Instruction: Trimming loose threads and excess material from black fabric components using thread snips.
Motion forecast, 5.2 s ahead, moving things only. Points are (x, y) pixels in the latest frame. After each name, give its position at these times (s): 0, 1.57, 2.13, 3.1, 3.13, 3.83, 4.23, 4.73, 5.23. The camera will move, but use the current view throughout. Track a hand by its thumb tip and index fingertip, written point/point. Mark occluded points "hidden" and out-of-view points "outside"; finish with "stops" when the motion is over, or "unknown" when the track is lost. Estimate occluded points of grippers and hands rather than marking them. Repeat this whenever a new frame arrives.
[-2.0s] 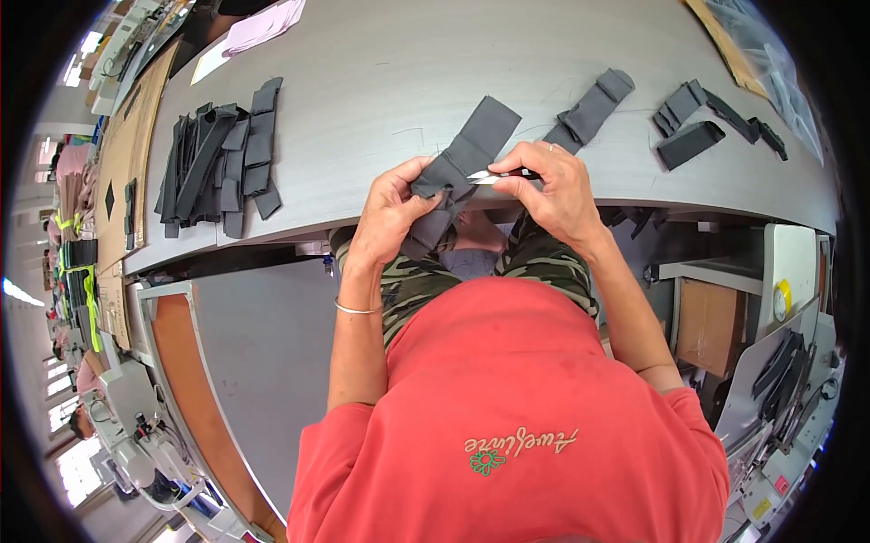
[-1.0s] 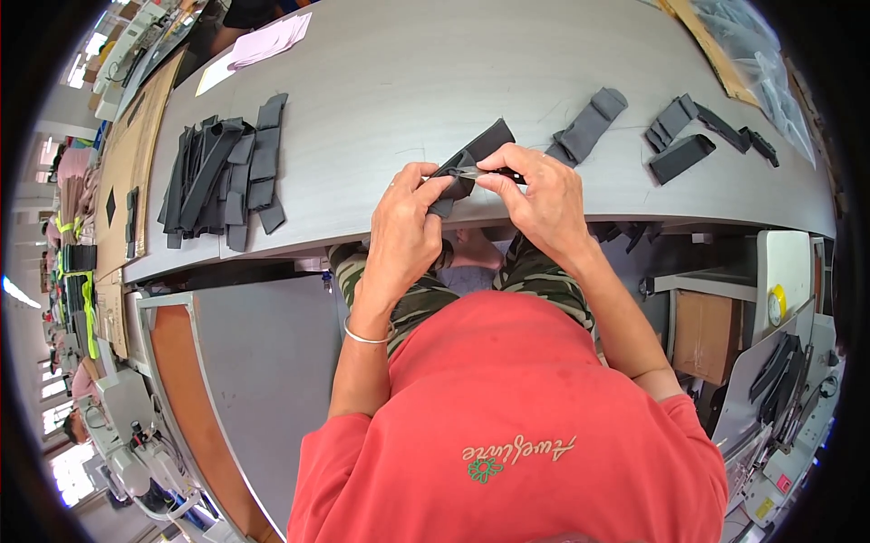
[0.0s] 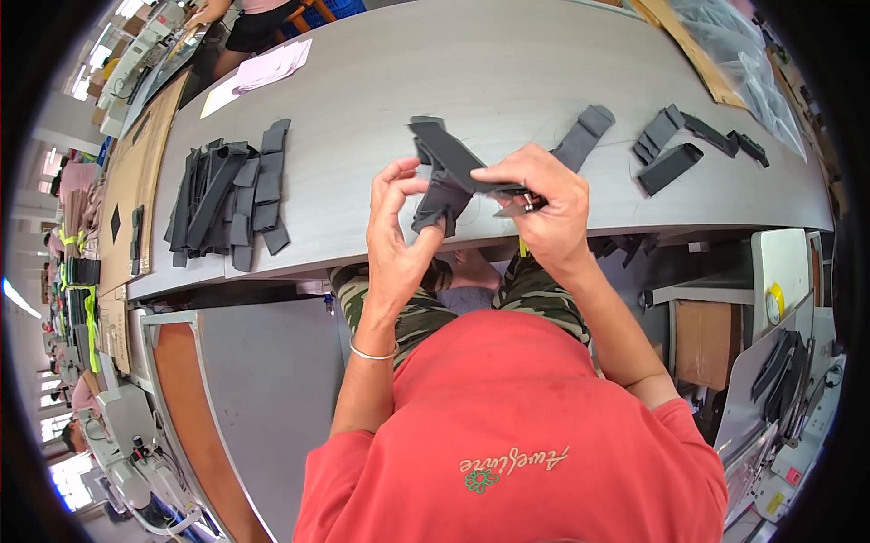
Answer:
black fabric strap with sewn loops: (449, 170) (383, 165) (390, 167) (395, 172) (396, 172) (397, 176) (399, 189) (422, 180) (424, 164)
thread snips with neon yellow cord: (519, 198) (491, 186) (491, 189) (462, 186) (460, 186) (485, 172) (499, 164) (486, 200) (507, 157)
left hand: (437, 222)/(431, 191) (432, 190)/(358, 156) (439, 196)/(360, 164) (440, 201)/(362, 174) (440, 201)/(361, 175) (445, 203)/(367, 167) (369, 177)/(367, 156) (420, 182)/(403, 151) (469, 213)/(371, 146)
right hand: (497, 191)/(480, 171) (479, 186)/(473, 174) (482, 188)/(476, 179) (470, 191)/(465, 177) (467, 191)/(463, 177) (458, 180)/(458, 175) (493, 169)/(486, 144) (470, 217)/(457, 186) (484, 169)/(473, 155)

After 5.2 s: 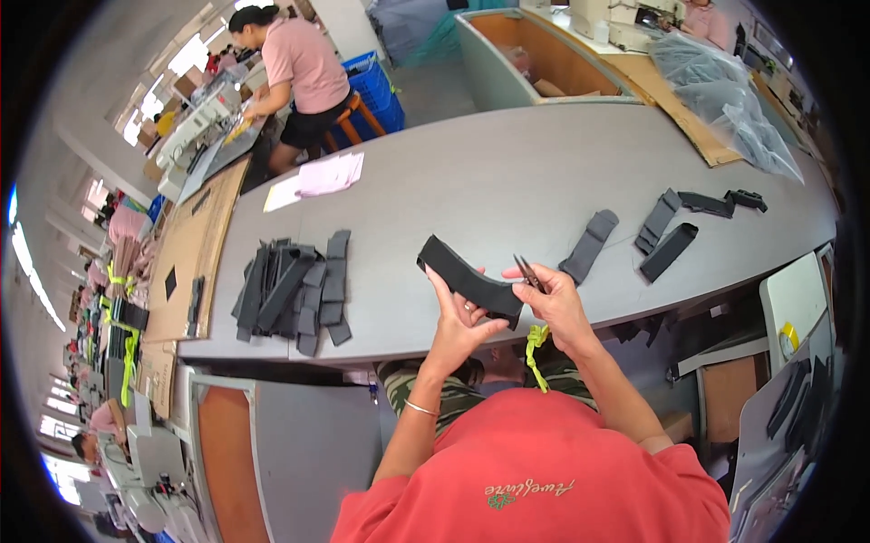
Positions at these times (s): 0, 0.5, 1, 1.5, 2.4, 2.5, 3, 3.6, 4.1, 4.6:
black fabric strap with sewn loops: (468, 282) (468, 276) (465, 285) (490, 260) (508, 277) (508, 280) (497, 281) (489, 282) (507, 320) (493, 334)
thread snips with neon yellow cord: (530, 276) (526, 284) (508, 320) (530, 288) (532, 273) (533, 275) (543, 288) (545, 293) (535, 284) (539, 284)
left hand: (503, 321)/(425, 265) (483, 289)/(425, 250) (467, 288)/(438, 268) (492, 264)/(443, 230) (502, 283)/(507, 292) (502, 286)/(507, 294) (492, 284)/(486, 300) (485, 283)/(477, 300) (494, 285)/(491, 274) (485, 290)/(489, 287)
right hand: (513, 286)/(504, 275) (514, 298)/(505, 290) (493, 335)/(481, 304) (509, 293)/(513, 285) (512, 276)/(513, 275) (513, 278)/(512, 276) (533, 296)/(529, 280) (530, 301)/(529, 288) (513, 287)/(515, 286) (534, 290)/(529, 271)

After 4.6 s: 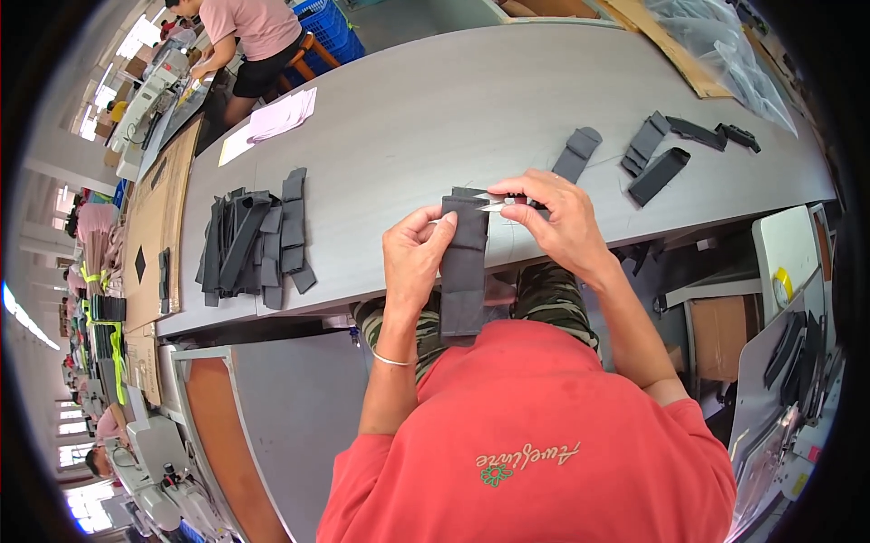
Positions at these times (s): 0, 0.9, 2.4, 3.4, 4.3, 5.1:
black fabric strap with sewn loops: (464, 262) (455, 283) (471, 274) (473, 278) (474, 276) (465, 284)
thread snips with neon yellow cord: (511, 201) (489, 219) (496, 217) (488, 209) (494, 200) (486, 253)
left hand: (449, 212)/(455, 209) (458, 230)/(465, 228) (451, 221)/(456, 218) (450, 225)/(454, 216) (447, 219)/(456, 253) (437, 229)/(445, 260)
right hand: (506, 209)/(498, 187) (498, 216)/(494, 206) (504, 219)/(498, 209) (502, 212)/(497, 203) (474, 209)/(479, 192) (495, 257)/(488, 248)

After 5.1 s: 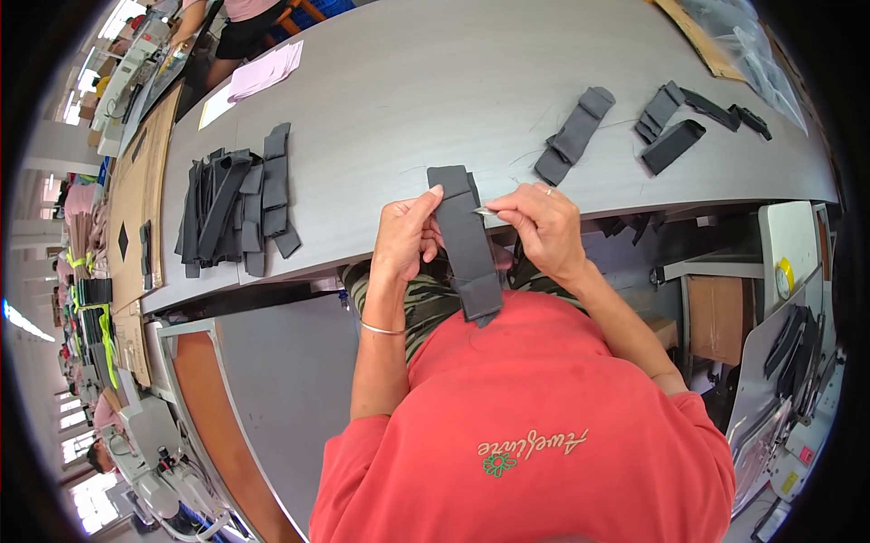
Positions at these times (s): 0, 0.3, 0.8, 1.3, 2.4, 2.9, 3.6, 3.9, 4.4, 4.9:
black fabric strap with sewn loops: (465, 244) (471, 246) (467, 247) (468, 186) (458, 164) (467, 126) (454, 154) (443, 165) (447, 165) (447, 158)
thread snips with neon yellow cord: (489, 212) (467, 223) (521, 194) (516, 177) (499, 194) (534, 151) (511, 187) (522, 178) (489, 194) (523, 165)
left hand: (434, 183)/(443, 218) (448, 187)/(450, 220) (440, 206)/(450, 213) (417, 198)/(449, 182) (462, 196)/(454, 185) (472, 139)/(475, 134) (453, 165)/(468, 165) (440, 160)/(447, 168) (436, 161)/(442, 168) (465, 171)/(443, 129)
right hand: (500, 216)/(492, 206) (484, 225)/(476, 211) (500, 205)/(499, 179) (488, 190)/(487, 184) (481, 197)/(479, 194) (501, 157)/(489, 156) (487, 186)/(473, 175) (500, 185)/(488, 167) (498, 197)/(486, 182) (504, 177)/(500, 149)

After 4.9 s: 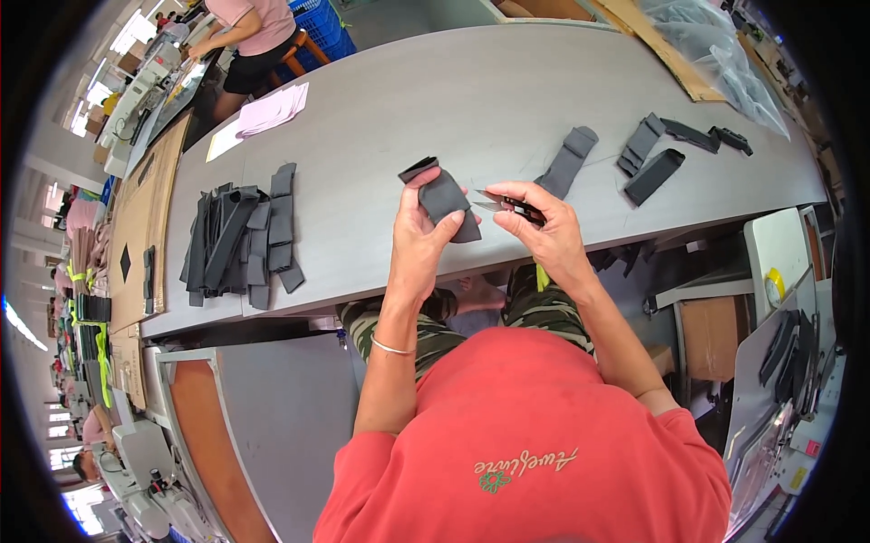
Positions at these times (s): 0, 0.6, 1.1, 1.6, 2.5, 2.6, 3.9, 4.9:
black fabric strap with sewn loops: (443, 201) (459, 208) (484, 183) (450, 166) (425, 176) (422, 178) (448, 212) (466, 245)
thread snips with neon yellow cord: (513, 206) (497, 202) (538, 190) (510, 240) (528, 226) (526, 226) (506, 216) (467, 182)
left hand: (459, 213)/(440, 174) (453, 261)/(471, 265) (482, 272)/(488, 254) (414, 158)/(428, 146) (430, 188)/(398, 150) (428, 190)/(400, 152) (438, 200)/(424, 172) (463, 219)/(452, 179)
right hand: (495, 218)/(491, 192) (482, 211)/(469, 177) (513, 192)/(499, 175) (501, 231)/(478, 219) (521, 230)/(496, 213) (520, 229)/(495, 212) (491, 228)/(488, 200) (480, 186)/(471, 167)

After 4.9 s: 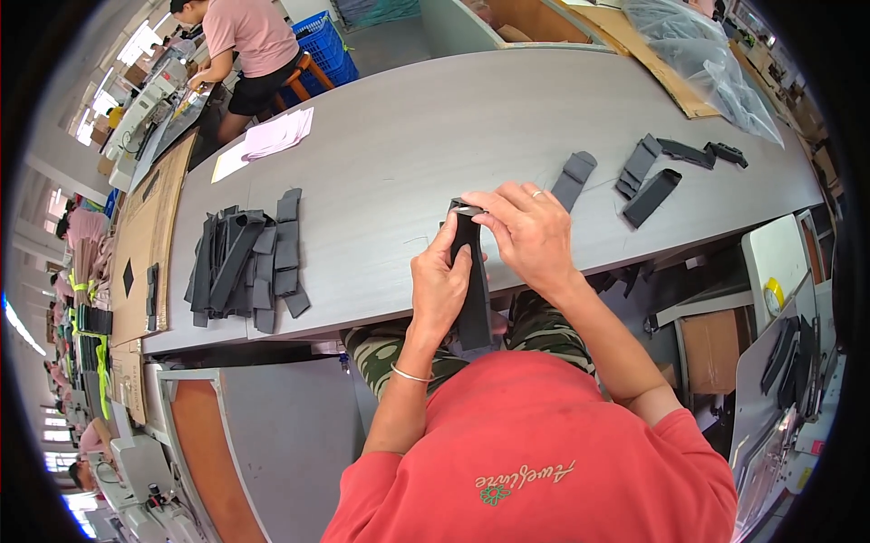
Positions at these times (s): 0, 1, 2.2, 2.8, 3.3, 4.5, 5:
black fabric strap with sewn loops: (469, 271) (479, 275) (477, 260) (475, 251) (478, 249) (460, 252) (466, 253)
thread snips with neon yellow cord: (470, 210) (488, 259) (504, 259) (508, 241) (508, 245) stops
left hand: (466, 246)/(455, 207) (452, 243)/(468, 235) (470, 237)/(462, 216) (488, 258)/(468, 207) (494, 264)/(475, 206) (462, 267)/(469, 220) (465, 271)/(474, 227)
right hand: (483, 214)/(475, 197) (475, 256)/(481, 251) (502, 263)/(499, 251) (504, 245)/(506, 234) stops

